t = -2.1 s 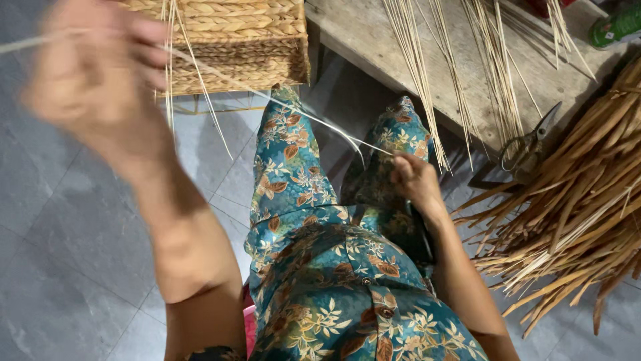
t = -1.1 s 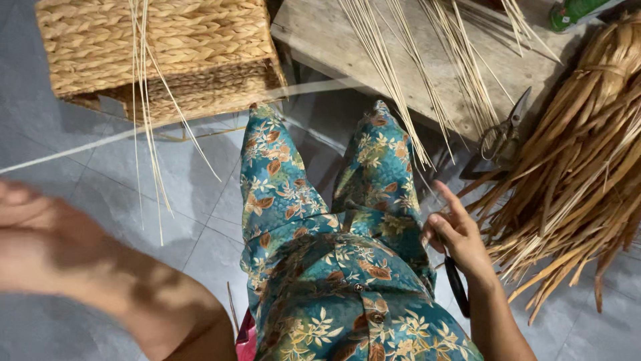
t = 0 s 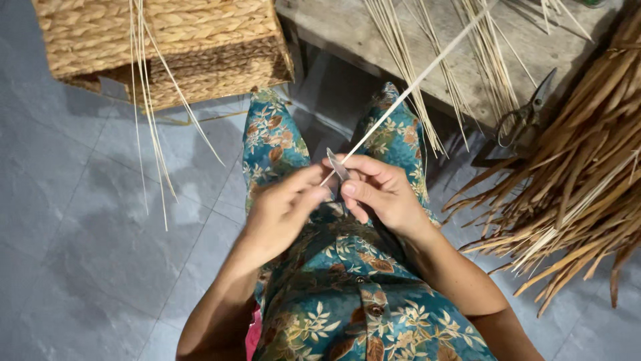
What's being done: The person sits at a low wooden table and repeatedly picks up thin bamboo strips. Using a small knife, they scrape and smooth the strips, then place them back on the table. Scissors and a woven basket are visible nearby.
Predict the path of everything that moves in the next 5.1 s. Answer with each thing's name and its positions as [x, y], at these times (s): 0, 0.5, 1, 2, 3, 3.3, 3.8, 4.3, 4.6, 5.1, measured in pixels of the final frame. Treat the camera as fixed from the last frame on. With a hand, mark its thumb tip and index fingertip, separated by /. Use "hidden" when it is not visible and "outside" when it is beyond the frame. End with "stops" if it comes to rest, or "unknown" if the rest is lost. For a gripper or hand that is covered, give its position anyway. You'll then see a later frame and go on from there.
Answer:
small black-handled knife: [347, 180] [355, 181] [367, 178] [484, 183] [371, 179] [393, 175] [440, 185] [364, 181] [421, 185] [427, 146]
thin bamboo strip: [346, 158] [343, 169] [334, 187] [291, 184] [317, 178] [308, 182] [306, 175] [330, 183] [311, 179] [256, 79]
left hand: [311, 192]/[316, 174] [330, 181]/[337, 176] [329, 192]/[335, 184] [293, 187]/[297, 177] [340, 172]/[345, 157] [331, 178]/[339, 160] [311, 178]/[316, 166] [330, 184]/[343, 187] [314, 180]/[326, 175] outside
right hand: [347, 182]/[333, 160] [351, 185]/[346, 161] [364, 177]/[361, 164] [492, 135]/[492, 119] [361, 177]/[361, 156] [384, 162]/[387, 144] [435, 147]/[436, 123] [358, 186]/[351, 160] [413, 144]/[406, 129] [330, 206]/[314, 191]

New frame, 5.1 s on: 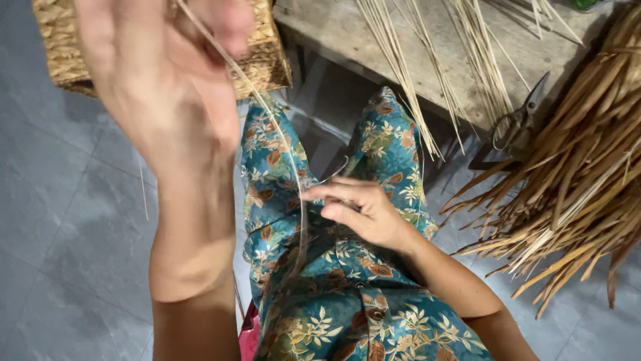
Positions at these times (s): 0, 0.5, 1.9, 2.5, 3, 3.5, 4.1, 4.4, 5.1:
small black-handled knife: [423, 147] [428, 113] hidden [503, 73] [503, 73] [485, 71] hidden hidden [484, 72]
left hand: outside outside [297, 102]/[304, 97] [296, 101]/[303, 97] [295, 101]/[303, 97] [294, 101]/[301, 96] stops
right hand: [325, 207]/[309, 192] [400, 105]/[394, 112] [456, 45]/[467, 45] [479, 46]/[481, 48] [477, 37]/[477, 40] [457, 51]/[452, 51] [460, 55]/[467, 55] [458, 57]/[467, 59] [458, 38]/[453, 41]

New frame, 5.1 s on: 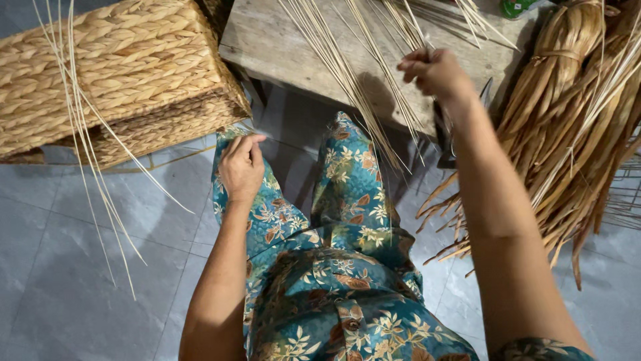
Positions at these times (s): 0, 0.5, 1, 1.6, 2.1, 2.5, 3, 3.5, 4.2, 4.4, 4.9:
small black-handled knife: [435, 92] hidden hidden hidden [460, 84] [459, 82] [416, 118] [360, 157] [403, 183] [417, 188] [371, 215]
thin bamboo strip: hidden hidden hidden hidden hidden [418, 41] [375, 68] [296, 106] [267, 95] [261, 95] [208, 105]
left hand: [255, 141]/[262, 137] [254, 142]/[260, 137] [255, 141]/[261, 137] [256, 142]/[262, 137] [254, 141]/[260, 137] [252, 142]/[260, 138] [252, 141]/[259, 139] [318, 144]/[322, 135] [253, 79]/[262, 78] [242, 77]/[251, 74] [200, 102]/[205, 95]
right hand: [405, 64]/[402, 67] [408, 72]/[410, 70] [415, 61]/[425, 61] [423, 62]/[428, 64] [437, 54]/[438, 57] [436, 49]/[436, 54] [394, 97]/[389, 95] [329, 146]/[330, 149] [374, 168]/[372, 171] [393, 168]/[391, 172] [362, 197]/[350, 196]

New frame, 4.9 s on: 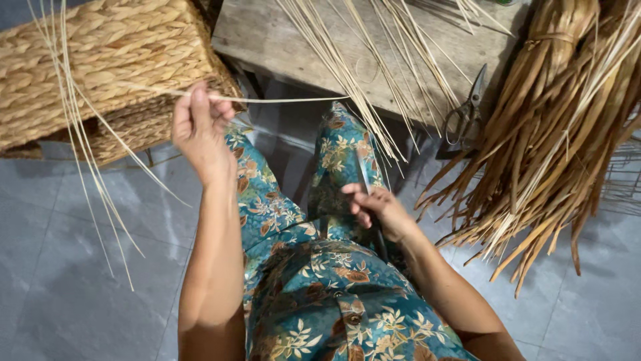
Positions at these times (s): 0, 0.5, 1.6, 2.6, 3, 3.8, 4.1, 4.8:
small black-handled knife: [370, 206] [388, 52] [392, 72] stops
metal scissors: [468, 108] [468, 108] [475, 110] [354, 154] [330, 170] [362, 149] [392, 92] [480, 88]
thin bamboo strip: [205, 96] [188, 115] [203, 123] [184, 137] [141, 156] [321, 113] hidden hidden
left hand: [197, 93]/[202, 86] [221, 120]/[227, 116] [236, 120]/[243, 116] [231, 132]/[236, 128] [214, 146]/[219, 143] [334, 142]/[338, 137] [329, 145]/[332, 136] [258, 152]/[260, 143]
right hand: [361, 189]/[349, 188] [384, 66]/[390, 53] [462, 130]/[483, 110] [351, 173]/[342, 161] [334, 182]/[329, 179] [354, 165]/[363, 145] [393, 116]/[396, 96] [470, 98]/[485, 90]

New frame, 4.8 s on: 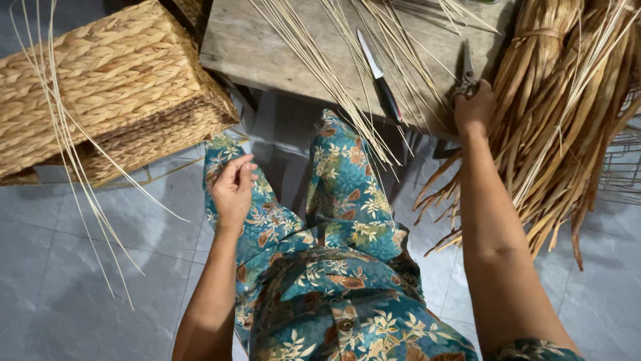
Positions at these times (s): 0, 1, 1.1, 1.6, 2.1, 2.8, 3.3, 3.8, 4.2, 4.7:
small black-handled knife: [379, 76] [380, 75] [384, 76] [403, 76] [386, 74] [384, 69] [399, 49] [400, 40] [416, 38] [397, 95]
thin bamboo strip: hidden hidden hidden hidden hidden hidden hidden [398, 43] [406, 67] [382, 122]
left hand: [248, 165]/[250, 156] [247, 162]/[248, 153] [247, 163]/[247, 153] [316, 103]/[315, 92] [351, 70]/[350, 70] [273, 136]/[274, 136] [298, 173]/[289, 150] [300, 172]/[294, 155] [299, 172]/[295, 156] [328, 177]/[328, 163]
right hand: [460, 92]/[475, 82] [381, 91]/[389, 79] [386, 88]/[390, 78] [386, 94]/[398, 88] [367, 95]/[386, 85] [378, 76]/[388, 75] [394, 59]/[401, 55] [394, 54]/[404, 53] [408, 58]/[404, 60] [385, 115]/[384, 113]

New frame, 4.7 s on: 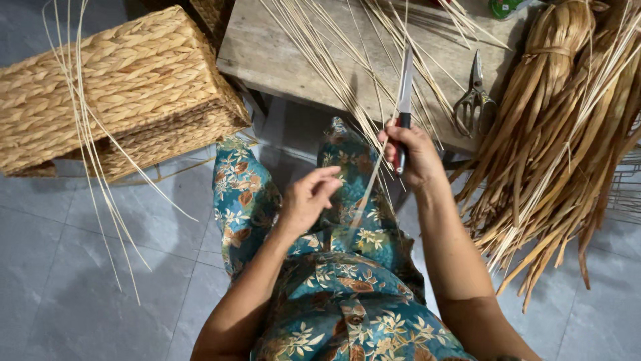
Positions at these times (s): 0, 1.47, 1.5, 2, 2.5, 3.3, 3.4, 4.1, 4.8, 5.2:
small black-handled knife: [405, 110] [407, 158] [422, 160] [372, 179] [325, 197] [438, 161] [454, 153] [364, 190] [458, 167] [369, 227]
thin bamboo strip: [389, 135] [314, 190] [318, 178] [301, 189] [324, 188] [320, 209] [315, 205] [338, 185] [278, 204] [181, 189]
left hand: [334, 185]/[334, 171] [285, 236]/[302, 240] [281, 238]/[298, 241] [278, 232]/[296, 233] [281, 242]/[293, 234] [260, 246]/[270, 245] [256, 245]/[267, 243] [277, 228]/[288, 227] [245, 234]/[257, 229] [199, 198]/[196, 181]
right hand: [392, 129]/[391, 127] [387, 165]/[390, 169] [402, 162]/[406, 167] [385, 202]/[367, 180] [327, 209]/[317, 184] [438, 146]/[436, 135] [457, 139]/[455, 128] [363, 188]/[353, 167] [460, 142]/[466, 113] [363, 215]/[346, 201]

